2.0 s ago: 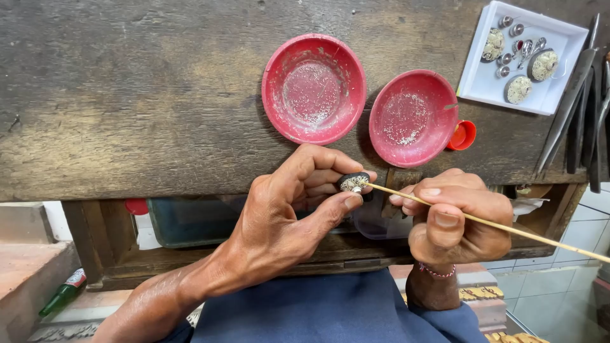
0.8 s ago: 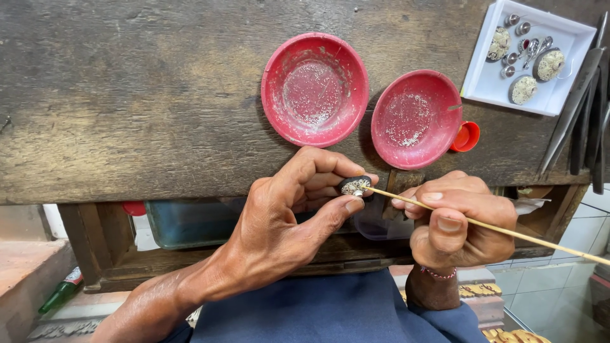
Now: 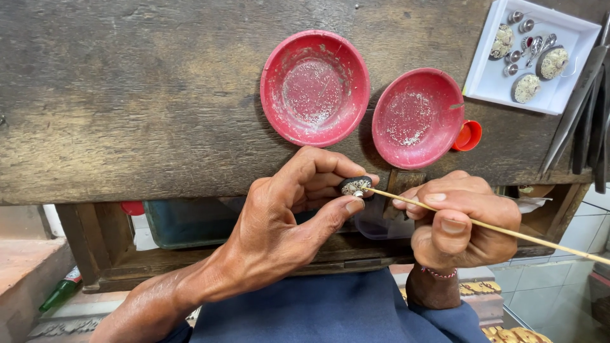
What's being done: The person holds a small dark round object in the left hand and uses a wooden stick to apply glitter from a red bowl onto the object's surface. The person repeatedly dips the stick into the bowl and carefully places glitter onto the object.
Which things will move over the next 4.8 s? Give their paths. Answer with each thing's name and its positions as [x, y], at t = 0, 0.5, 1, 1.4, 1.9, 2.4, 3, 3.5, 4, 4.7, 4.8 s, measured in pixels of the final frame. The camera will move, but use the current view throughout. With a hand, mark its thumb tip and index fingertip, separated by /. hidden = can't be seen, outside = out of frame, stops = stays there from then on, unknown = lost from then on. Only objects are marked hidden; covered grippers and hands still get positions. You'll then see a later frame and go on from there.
long thin wooden stick: [492, 227] [493, 227] [493, 226] [493, 226] [497, 226] [515, 215] [512, 218] [520, 218] [511, 204] [512, 200] [516, 201]
right hand: [455, 210]/[444, 199] [453, 210]/[439, 198] [453, 208]/[438, 194] [453, 208]/[440, 195] [458, 208]/[448, 197] [465, 182]/[462, 179] [470, 185]/[462, 182] [482, 191]/[470, 182] [472, 176]/[462, 173] [477, 176]/[465, 172] [484, 179]/[472, 173]

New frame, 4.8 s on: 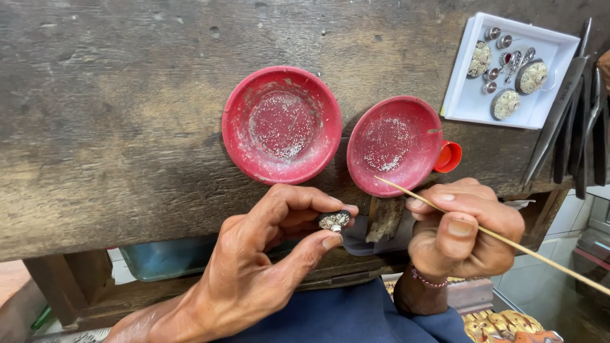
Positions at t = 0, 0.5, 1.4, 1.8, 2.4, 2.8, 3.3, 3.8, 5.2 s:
small dark oval ornament with silver filigree: [335, 220] [332, 228] [331, 231] [331, 230] [331, 229] [331, 230] [331, 230] [332, 231] [335, 234]
long thin wooden stick: [496, 235] [483, 252] [477, 257] [475, 254] [475, 255] [473, 257] [478, 257] [485, 251] [491, 246]
left hand: [337, 241]/[336, 208] [334, 247]/[332, 217] [333, 250]/[333, 220] [334, 250]/[332, 220] [333, 247]/[334, 220] [334, 248]/[332, 219] [335, 250]/[334, 219] [336, 252]/[336, 218] [339, 254]/[350, 217]
right hand: [463, 214]/[452, 202] [465, 239]/[439, 227] [444, 242]/[420, 229] [439, 238]/[421, 226] [438, 239]/[420, 227] [437, 240]/[419, 228] [453, 244]/[429, 231] [454, 243]/[434, 225] [454, 226]/[435, 217]

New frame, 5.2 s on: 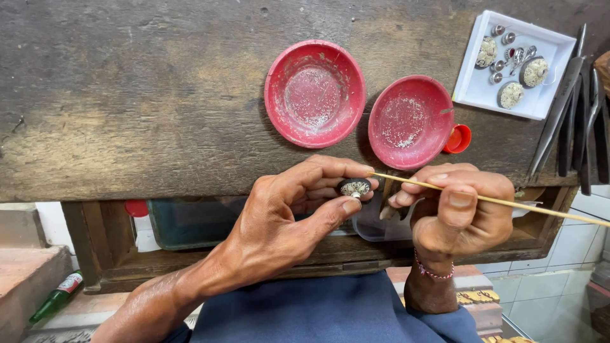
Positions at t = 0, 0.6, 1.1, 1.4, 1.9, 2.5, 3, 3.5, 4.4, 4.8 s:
long thin wooden stick: [496, 201] [483, 234] [479, 230] [480, 230] [482, 232] [516, 209] [580, 198] [572, 200] [577, 200] [577, 197]
left hand: [357, 205]/[369, 173] [354, 201]/[361, 174] [354, 201]/[360, 174] [355, 202]/[360, 174] [354, 203]/[361, 173] [355, 202]/[366, 172] [353, 201]/[356, 166] [353, 203]/[354, 171] stops
right hand: [463, 180]/[444, 182] [445, 213]/[434, 202] [440, 211]/[428, 200] [445, 214]/[433, 203] [452, 215]/[437, 203] [500, 191]/[513, 178] [526, 161]/[518, 161] [514, 157]/[507, 157] [519, 159]/[511, 156] [521, 159]/[510, 156]

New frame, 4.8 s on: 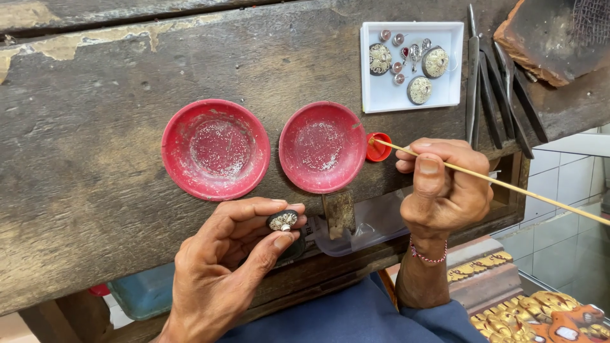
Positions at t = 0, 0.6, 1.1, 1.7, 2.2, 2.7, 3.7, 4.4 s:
small dark oval ornament with silver filigree: [283, 221] [276, 220] [268, 224] [268, 223] [269, 223] [271, 223] [273, 225] [275, 225]
long thin wooden stick: [493, 181] [476, 199] [408, 268] [399, 261] [398, 257] [397, 254] [409, 244] [402, 241]
right hand: [433, 156]/[429, 151] [445, 188]/[438, 176] [368, 243]/[372, 232] [358, 243]/[357, 229] [354, 237]/[349, 225] [350, 235]/[347, 223] [363, 229]/[364, 214] [353, 226]/[354, 212]

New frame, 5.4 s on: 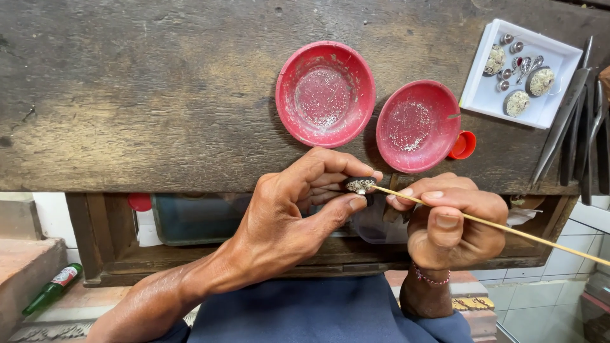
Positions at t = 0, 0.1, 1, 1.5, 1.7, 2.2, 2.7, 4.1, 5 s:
long thin wooden stick: [494, 225] [493, 225] [491, 220] [550, 223] [585, 218] [562, 217] [561, 216] [496, 244] [492, 244]
right hand: [449, 205]/[436, 198] [447, 205]/[434, 198] [445, 201]/[433, 195] [527, 199]/[513, 190] [555, 179]/[536, 176] [517, 168]/[507, 170] [517, 168]/[507, 170] [453, 218]/[445, 208] [439, 213]/[426, 207]

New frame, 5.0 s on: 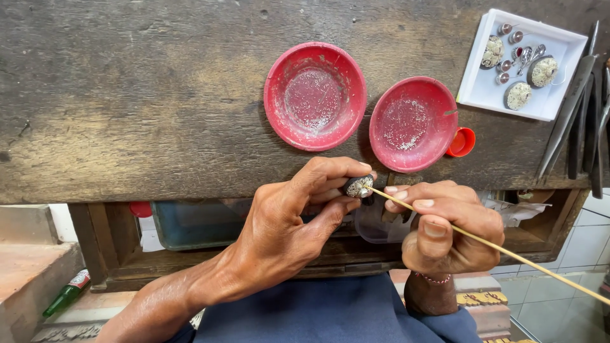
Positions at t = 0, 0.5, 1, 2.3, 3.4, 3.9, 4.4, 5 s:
small dark oval ornament with silver filigree: [358, 187] [358, 188] [359, 188] [360, 180] [360, 181] [339, 186] [321, 180] [320, 180]
long thin wooden stick: [492, 245] [490, 231] [491, 230] [515, 196] [514, 194] [476, 188] [411, 177] [409, 180]
left hand: [349, 202]/[363, 172] [351, 204]/[364, 172] [350, 203]/[364, 173] [357, 199]/[361, 162] [359, 200]/[364, 167] [340, 200]/[346, 169] [323, 196]/[327, 169] [323, 198]/[327, 170]
right hand: [436, 214]/[423, 207] [441, 205]/[420, 201] [445, 205]/[416, 203] [479, 170]/[474, 171] [472, 166]/[468, 168] [458, 174]/[479, 165] [389, 159]/[397, 157] [368, 157]/[382, 156]

